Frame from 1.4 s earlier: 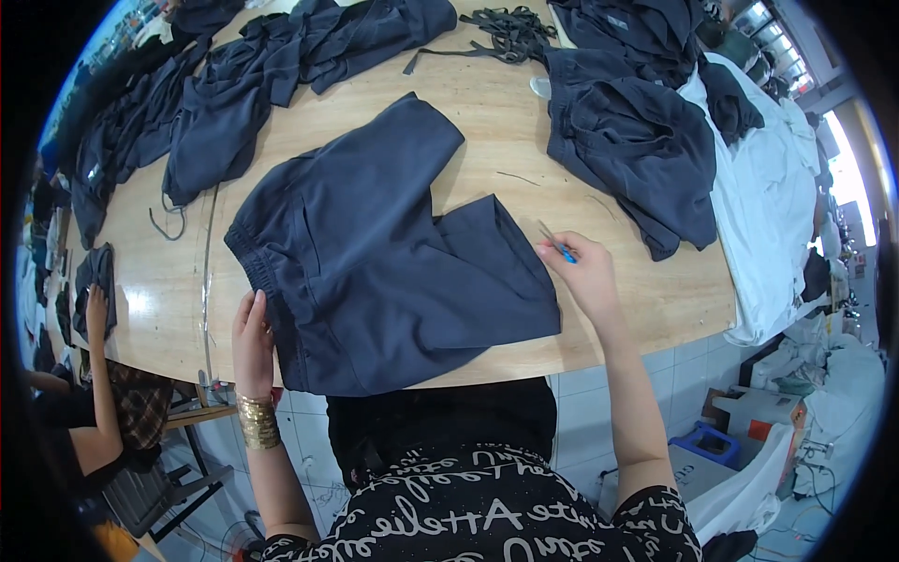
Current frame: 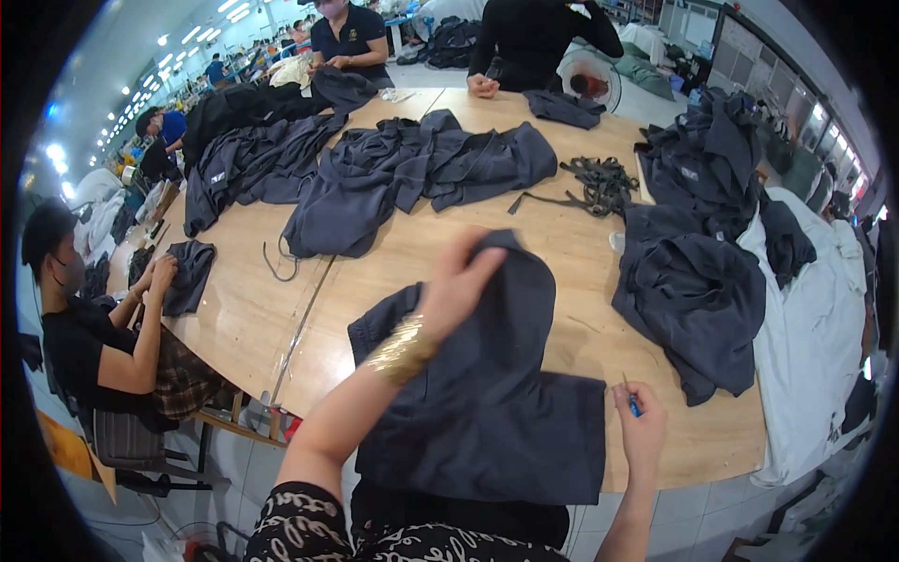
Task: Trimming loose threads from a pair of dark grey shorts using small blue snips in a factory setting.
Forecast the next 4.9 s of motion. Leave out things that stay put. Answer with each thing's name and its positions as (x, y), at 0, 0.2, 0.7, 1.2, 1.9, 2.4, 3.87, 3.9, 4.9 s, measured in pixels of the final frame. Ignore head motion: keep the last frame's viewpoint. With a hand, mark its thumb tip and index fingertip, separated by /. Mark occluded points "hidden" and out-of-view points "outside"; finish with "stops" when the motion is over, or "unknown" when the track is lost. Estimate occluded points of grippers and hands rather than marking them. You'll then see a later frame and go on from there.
dark grey shorts: (475, 386) (458, 404) (444, 401) (452, 392) (452, 396) (466, 399) (457, 401) (457, 401) (469, 398)
small blue thread snips: (631, 399) (622, 384) (523, 393) (504, 431) (488, 443) (553, 392) (592, 403) (593, 403) (542, 431)
left hand: (497, 252)/(497, 243) (342, 342)/(348, 329) (403, 383)/(405, 371) (462, 443)/(449, 431) (468, 423)/(471, 431) (472, 391)/(474, 375) (459, 404)/(462, 407) (457, 405)/(463, 405) (483, 398)/(484, 397)
right hand: (615, 394)/(621, 394) (605, 376)/(611, 380) (510, 393)/(511, 377) (473, 431)/(485, 419) (473, 443)/(492, 429) (524, 396)/(523, 402) (567, 393)/(563, 390) (569, 393)/(565, 390) (515, 422)/(523, 407)

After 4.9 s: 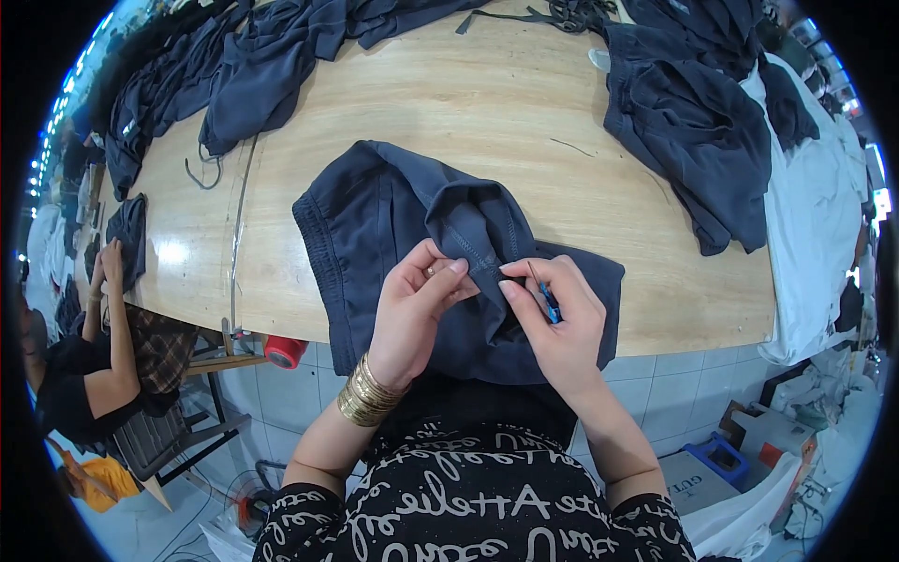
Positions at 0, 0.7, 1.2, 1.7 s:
dark grey shorts: (442, 264) (445, 265) (446, 268) (418, 262)
small blue thread snips: (546, 298) (545, 282) (526, 285) (575, 250)
left hand: (461, 260)/(463, 259) (477, 264)/(470, 257) (481, 266)/(477, 253) (483, 274)/(466, 278)
right hand: (509, 288)/(516, 268) (507, 288)/(520, 270) (509, 293)/(533, 276) (523, 248)/(555, 218)

